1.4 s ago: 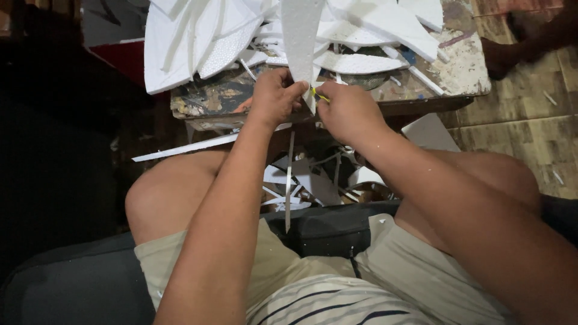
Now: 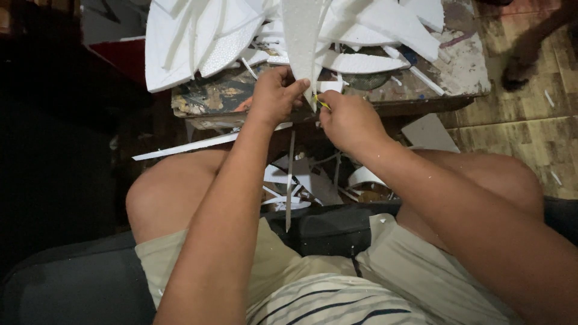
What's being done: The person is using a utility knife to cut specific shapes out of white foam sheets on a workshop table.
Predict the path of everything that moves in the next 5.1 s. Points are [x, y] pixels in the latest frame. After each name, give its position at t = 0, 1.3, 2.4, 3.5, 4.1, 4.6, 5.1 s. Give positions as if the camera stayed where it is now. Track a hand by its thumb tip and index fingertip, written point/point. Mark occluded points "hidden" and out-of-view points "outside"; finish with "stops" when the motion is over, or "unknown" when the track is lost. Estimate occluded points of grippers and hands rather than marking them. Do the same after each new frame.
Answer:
yellow utility knife: [321, 102] [323, 101] [314, 97] [322, 110] [325, 108] [366, 56] [365, 59]
curved tapered white foam piece: [303, 38] [306, 36] [307, 39] [309, 37] [284, 34] [290, 27] [345, 5]
thin white foam strip: hidden hidden hidden hidden [302, 46] [297, 68] [257, 62]
left hand: [308, 80]/[303, 79] [305, 84]/[303, 79] [305, 84]/[304, 81] [303, 81]/[305, 87] [299, 77]/[297, 77] [292, 88]/[290, 87] [268, 72]/[270, 66]
right hand: [324, 108]/[320, 101] [329, 108]/[324, 101] [321, 108]/[324, 104] [324, 119]/[326, 114] [334, 117]/[331, 105] [387, 75]/[371, 61] [373, 73]/[372, 70]

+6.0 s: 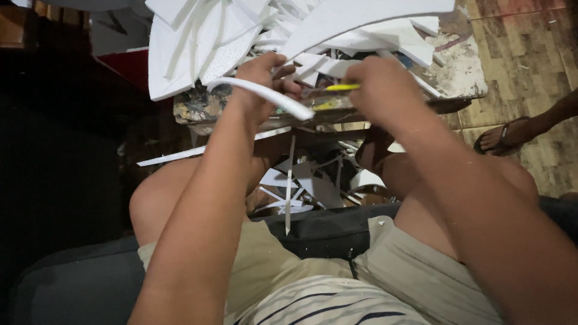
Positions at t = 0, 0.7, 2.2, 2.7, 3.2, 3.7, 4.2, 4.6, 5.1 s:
yellow utility knife: [340, 88] [357, 75] [344, 71] [334, 80] [327, 107] [345, 77] [325, 103] [318, 103] [315, 105]
curved tapered white foam piece: [352, 18] [339, 130] [308, 147] [294, 166] [295, 190] [283, 169] [300, 185] stops
thin white foam strip: [262, 90] [205, 108] [206, 168] stops
left hand: [282, 57]/[285, 61] [280, 68]/[279, 74] [303, 102]/[302, 67] [303, 97]/[295, 72] [305, 126]/[298, 99] [290, 97]/[282, 76] [302, 126]/[291, 96] [299, 121]/[292, 94] [299, 122]/[293, 95]
right hand: [355, 94]/[344, 96] [336, 104]/[339, 95] [331, 90]/[333, 94] [327, 95]/[331, 105] [330, 117]/[331, 117] [351, 92]/[348, 81] [323, 112]/[323, 92] [321, 114]/[318, 98] [320, 116]/[316, 103]

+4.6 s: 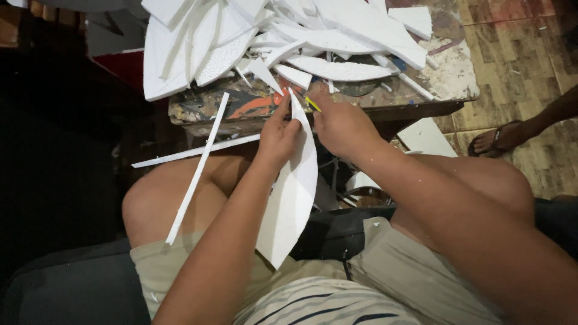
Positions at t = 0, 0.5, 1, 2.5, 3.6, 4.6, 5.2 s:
left hand: [294, 122]/[288, 95] [294, 123]/[289, 96] [295, 124]/[289, 98] [295, 121]/[289, 98] [296, 110]/[291, 107] [294, 106]/[291, 104] [293, 106]/[291, 103]
right hand: [315, 115]/[313, 99] [315, 116]/[311, 104] [315, 124]/[315, 120] [315, 123]/[319, 127] [318, 121]/[315, 116] [319, 123]/[315, 115] [319, 125]/[317, 123]

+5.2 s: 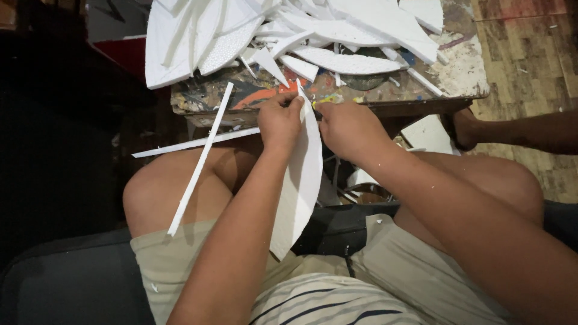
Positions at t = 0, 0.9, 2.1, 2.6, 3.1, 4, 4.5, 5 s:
yellow utility knife: [315, 107] [316, 109] [344, 85] [346, 81] [337, 75] [325, 100] [335, 95] [312, 114]
curved tapered white foam piece: [301, 179] [301, 179] [302, 172] [313, 164] [304, 157] [296, 173] [294, 171] [290, 172]
left hand: [297, 98]/[295, 96] [300, 97]/[296, 96] [297, 89]/[293, 81] [299, 75]/[295, 69] [305, 82]/[293, 62] [308, 107]/[298, 88] [301, 105]/[290, 80] [299, 104]/[281, 76]
right hand: [323, 118]/[322, 116] [325, 125]/[321, 114] [348, 98]/[347, 95] [326, 88]/[334, 100] [338, 64]/[332, 81] [323, 103]/[318, 91] [342, 101]/[335, 90] [317, 121]/[312, 113]

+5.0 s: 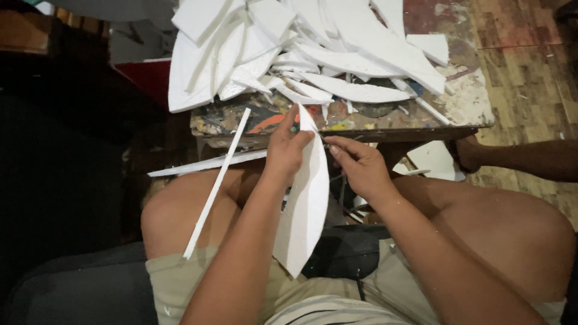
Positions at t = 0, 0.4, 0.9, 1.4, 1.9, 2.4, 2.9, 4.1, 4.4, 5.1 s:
yellow utility knife: [327, 142] [328, 139] [331, 133] [341, 120] [346, 127] [346, 132] [346, 128] [337, 120] [336, 116] [329, 119]
curved tapered white foam piece: [305, 197] [307, 198] [314, 203] [340, 209] [336, 210] [335, 211] [337, 213] [316, 200] [313, 199] [307, 194]
left hand: [315, 132]/[298, 105] [308, 132]/[292, 106] [314, 130]/[298, 104] [322, 123]/[297, 98] [324, 124]/[305, 101] [324, 124]/[303, 98] [326, 125]/[306, 98] [317, 135]/[297, 102] [313, 133]/[293, 101] [312, 134]/[294, 100]
right hand: [331, 148]/[327, 140] [331, 144]/[326, 135] [331, 136]/[328, 126] [344, 115]/[344, 118] [347, 124]/[343, 129] [351, 125]/[346, 126] [349, 120]/[343, 124] [345, 128]/[337, 112] [348, 123]/[342, 112] [338, 132]/[337, 122]

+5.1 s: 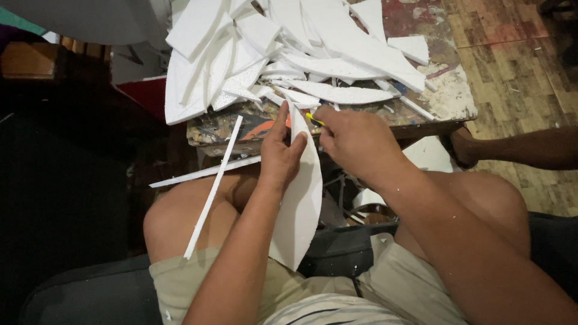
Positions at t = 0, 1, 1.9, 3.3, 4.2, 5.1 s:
yellow utility knife: [313, 119] [314, 123] [314, 125] [312, 127] [312, 128] [318, 134]
right hand: [323, 131]/[322, 122] [326, 135]/[333, 135] [325, 138]/[333, 143] [321, 139]/[328, 141] [320, 140]/[328, 144] [326, 144]/[331, 143]

